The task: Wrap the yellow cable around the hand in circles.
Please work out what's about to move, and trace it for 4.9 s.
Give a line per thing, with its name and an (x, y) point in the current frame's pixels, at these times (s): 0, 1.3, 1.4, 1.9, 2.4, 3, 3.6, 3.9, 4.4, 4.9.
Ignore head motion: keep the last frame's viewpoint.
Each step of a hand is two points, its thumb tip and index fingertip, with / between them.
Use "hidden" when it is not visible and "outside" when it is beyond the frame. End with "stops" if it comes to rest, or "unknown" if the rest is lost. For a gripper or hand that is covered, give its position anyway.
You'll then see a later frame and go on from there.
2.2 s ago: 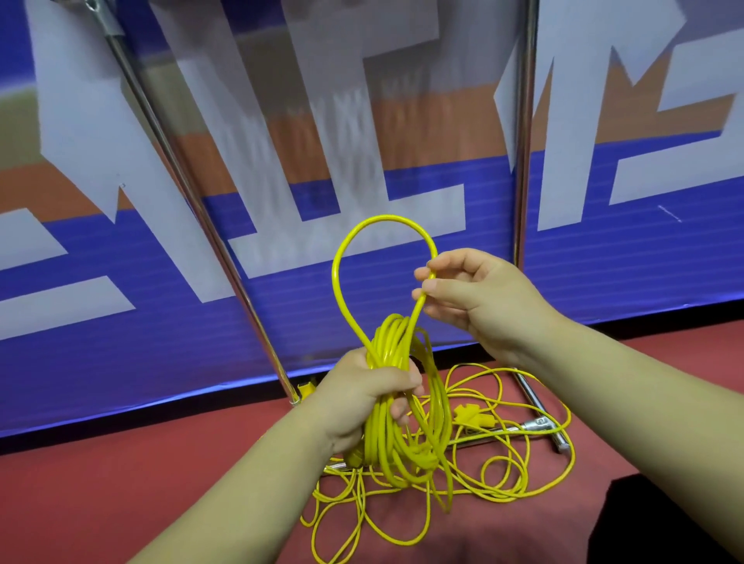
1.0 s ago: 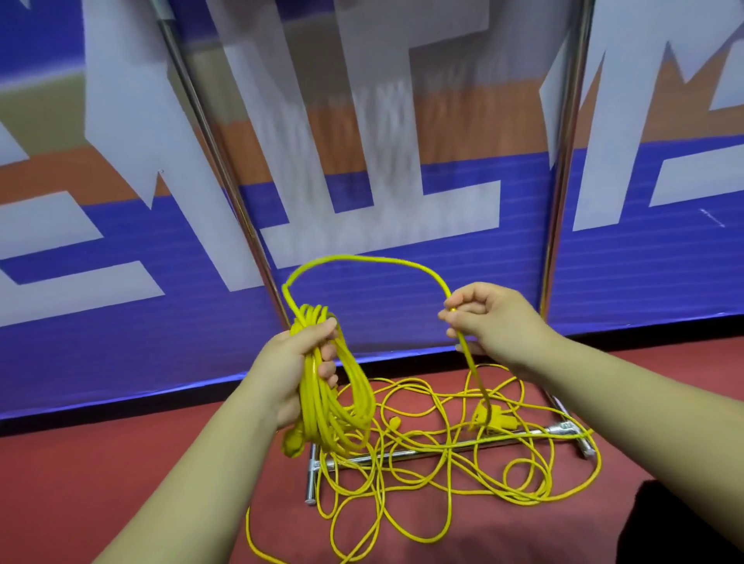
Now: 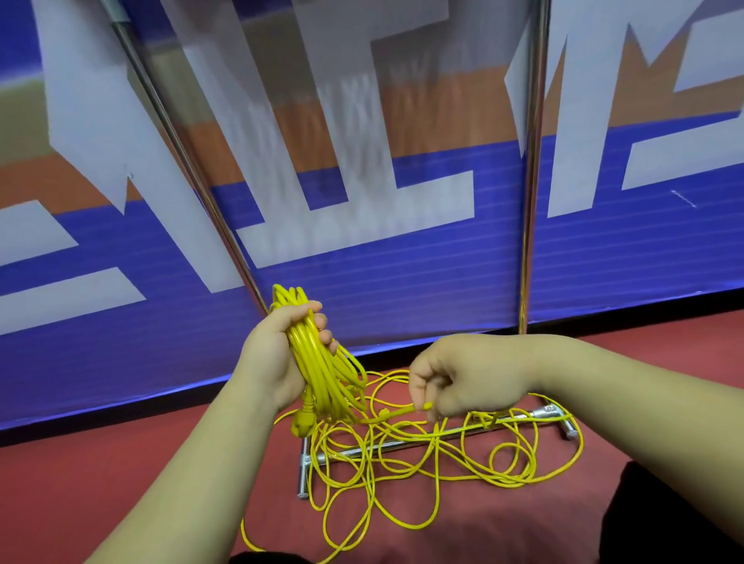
yellow extension cable: (319, 361) (415, 377) (416, 378) (422, 385) (375, 359) (326, 346) (382, 380) (412, 388) (431, 387) (337, 339)
left hand: (317, 304)/(324, 306) (419, 327)/(429, 343) (427, 331)/(432, 345) (446, 345)/(446, 349) (392, 318)/(387, 320) (352, 318)/(341, 324) (409, 350)/(400, 342) (443, 360)/(435, 354) (457, 368)/(453, 366) (350, 297)/(347, 303)
right hand: (437, 409)/(416, 406) (442, 282)/(458, 267) (440, 283)/(456, 270) (430, 286)/(448, 275) (437, 290)/(443, 286) (429, 323)/(441, 314) (411, 300)/(426, 287) (428, 279)/(443, 266) (441, 266)/(456, 262) (415, 392)/(426, 368)

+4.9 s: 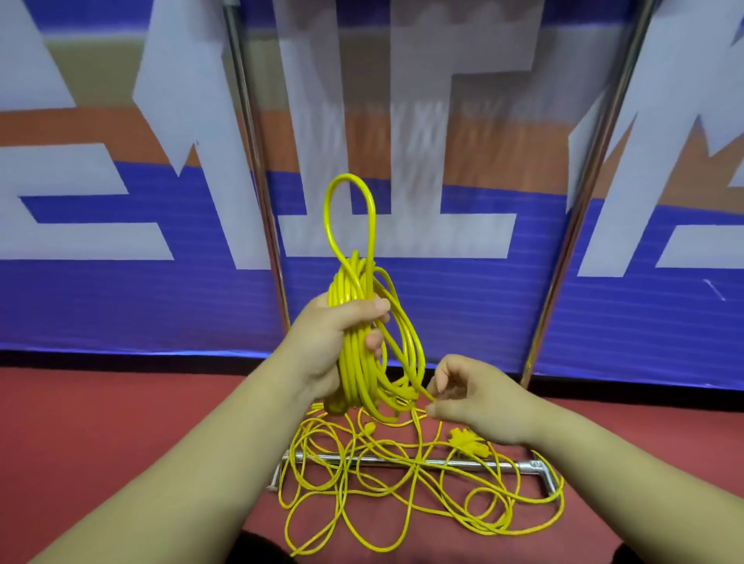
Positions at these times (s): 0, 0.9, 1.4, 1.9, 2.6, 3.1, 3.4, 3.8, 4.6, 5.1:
yellow extension cable: (363, 343) (325, 367) (342, 341) (338, 337) (340, 357) (414, 407) (445, 408) (452, 424) (341, 345) (376, 405)
left hand: (390, 306)/(384, 311) (354, 321)/(342, 327) (363, 301)/(359, 313) (347, 291)/(348, 300) (341, 305)/(344, 313) (434, 355)/(432, 367) (463, 344)/(467, 374) (484, 402)/(482, 405) (366, 311)/(353, 318) (418, 378)/(411, 365)
right hand: (423, 413)/(438, 392) (460, 343)/(468, 338) (473, 418)/(472, 418) (451, 464)/(444, 462) (436, 426)/(433, 412) (456, 352)/(475, 335) (480, 332)/(509, 322) (479, 340)/(494, 331) (453, 356)/(460, 351) (423, 321)/(430, 307)

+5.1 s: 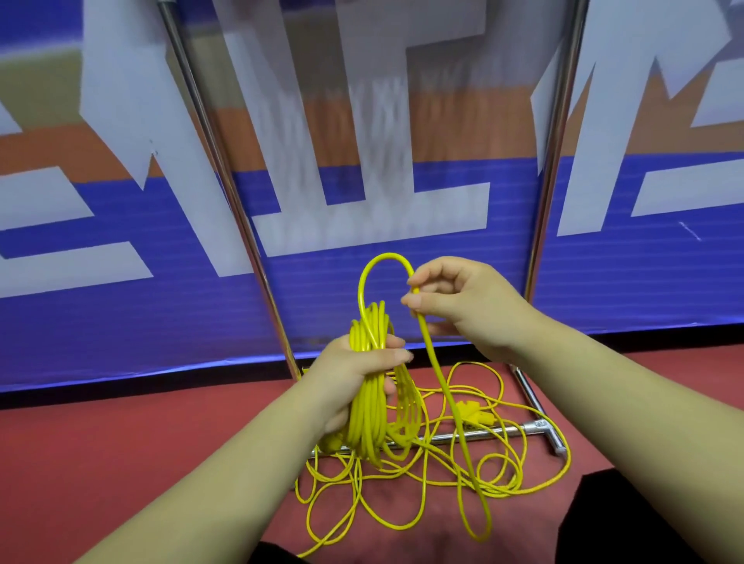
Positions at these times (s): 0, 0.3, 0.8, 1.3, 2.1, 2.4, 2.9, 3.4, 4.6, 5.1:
yellow extension cable: (372, 390) (403, 399) (438, 393) (347, 312) (308, 384) (309, 348) (307, 328) (319, 339) (434, 389) (434, 400)
left hand: (409, 357)/(402, 346) (435, 372)/(433, 362) (462, 369)/(463, 373) (347, 257)/(360, 261) (337, 329)/(324, 339) (325, 297)/(321, 304) (304, 274)/(309, 282) (328, 292)/(326, 302) (434, 304)/(461, 365) (467, 376)/(457, 377)
right hand: (407, 300)/(411, 286) (413, 285)/(419, 272) (447, 263)/(459, 254) (421, 355)/(438, 337) (442, 315)/(439, 309) (455, 358)/(449, 353) (436, 413)/(427, 420) (388, 412)/(375, 406) (450, 315)/(462, 290) (450, 319)/(463, 304)

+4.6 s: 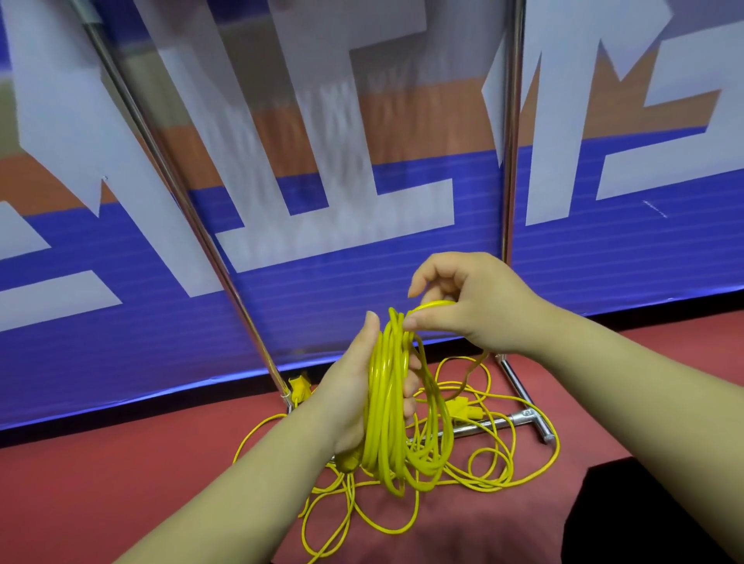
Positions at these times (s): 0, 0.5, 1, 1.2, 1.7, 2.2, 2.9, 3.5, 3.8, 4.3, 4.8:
yellow extension cable: (393, 401) (393, 413) (370, 398) (361, 395) (378, 393) (355, 347) (291, 333) (244, 374) (227, 390) (189, 397) (278, 372)
left hand: (387, 314)/(422, 372) (424, 384)/(414, 387) (381, 372)/(374, 376) (371, 376)/(367, 378) (378, 386)/(374, 388) (315, 327)/(324, 327) (240, 286)/(247, 298) (201, 318)/(220, 334) (184, 329)/(208, 340) (211, 340)/(222, 356) (284, 319)/(289, 343)
right hand: (403, 324)/(414, 297) (405, 327)/(419, 309) (416, 326)/(415, 309) (425, 321)/(419, 308) (415, 291)/(421, 288) (416, 300)/(422, 309) (420, 331)/(423, 348) (436, 403)/(429, 389) (447, 414)/(436, 400) (429, 410)/(418, 395) (362, 359)/(364, 353)

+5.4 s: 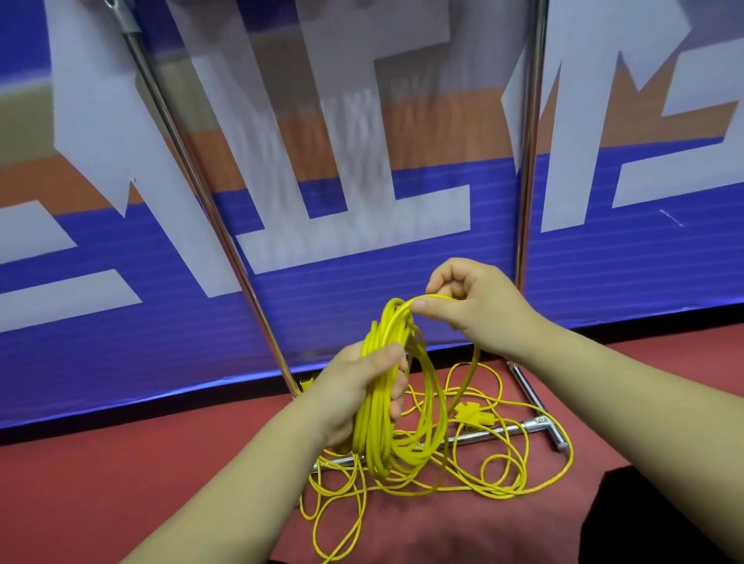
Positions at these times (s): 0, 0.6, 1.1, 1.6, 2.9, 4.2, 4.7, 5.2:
yellow extension cable: (386, 395) (411, 382) (341, 326) (305, 325) (352, 380) (295, 331) (262, 331) (266, 357)
left hand: (409, 352)/(408, 371) (407, 352)/(411, 371) (281, 282)/(310, 318) (230, 285)/(267, 319) (380, 360)/(371, 352) (297, 305)/(299, 310) (254, 301)/(253, 299) (272, 321)/(272, 316)
right hand: (411, 303)/(431, 294) (435, 268)/(433, 296) (434, 349)/(430, 349) (400, 386)/(400, 381) (386, 319)/(393, 314) (392, 426)/(386, 418) (340, 426)/(319, 412) (368, 337)/(361, 333)

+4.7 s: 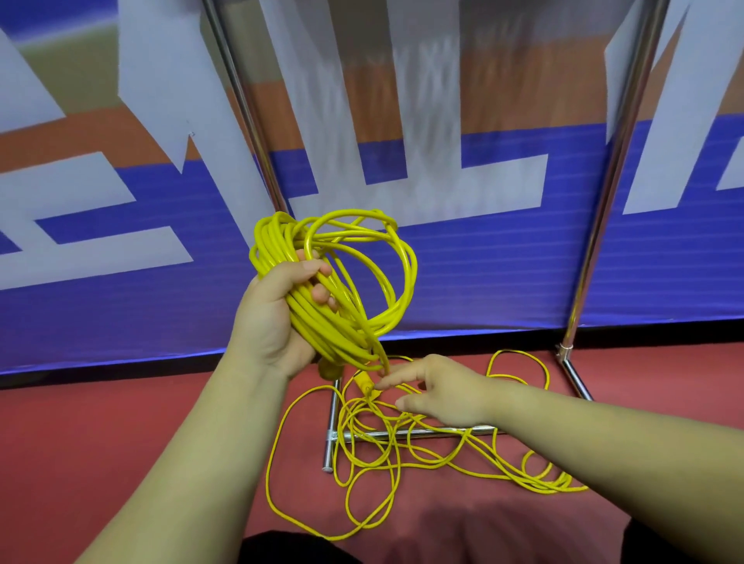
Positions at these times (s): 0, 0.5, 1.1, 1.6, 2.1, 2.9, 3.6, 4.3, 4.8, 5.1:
yellow extension cable: (331, 297) (326, 325) (434, 353) (474, 350) (426, 325) (362, 355) (452, 373) (472, 381) (481, 404) (475, 393)
left hand: (325, 264)/(324, 262) (335, 288)/(334, 282) (464, 328)/(460, 323) (497, 335)/(494, 336) (449, 296)/(448, 299) (347, 285)/(369, 302) (450, 301)/(469, 326) (496, 361)/(492, 350) (486, 402)/(484, 382) (494, 365)/(481, 365)
right hand: (394, 404)/(372, 386) (433, 313)/(428, 308) (470, 269)/(473, 256) (507, 265)/(518, 266) (450, 355)/(469, 348) (491, 342)/(492, 346) (526, 240)/(524, 244) (531, 297)/(529, 300) (551, 232)/(547, 233) (543, 250)/(539, 254)

